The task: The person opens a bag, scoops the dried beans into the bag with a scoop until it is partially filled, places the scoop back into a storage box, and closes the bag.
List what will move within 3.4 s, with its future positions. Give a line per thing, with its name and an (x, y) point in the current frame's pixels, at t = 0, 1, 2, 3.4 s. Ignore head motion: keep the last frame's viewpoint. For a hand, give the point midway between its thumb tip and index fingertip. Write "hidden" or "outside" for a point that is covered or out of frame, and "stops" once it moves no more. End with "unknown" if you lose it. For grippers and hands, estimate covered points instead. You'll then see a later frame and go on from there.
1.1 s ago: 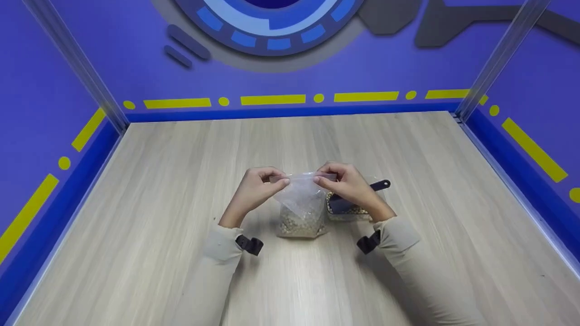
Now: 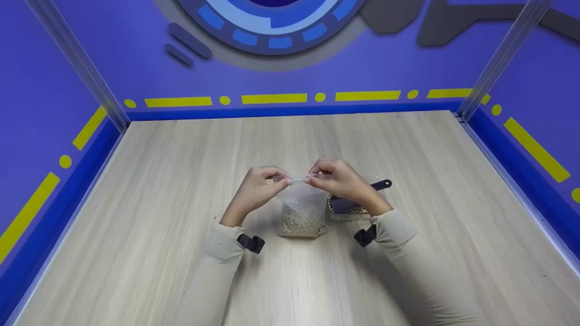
left hand: (294, 185) (291, 184) (289, 184) (280, 181)
right hand: (311, 185) (322, 182) (324, 184) (334, 182)

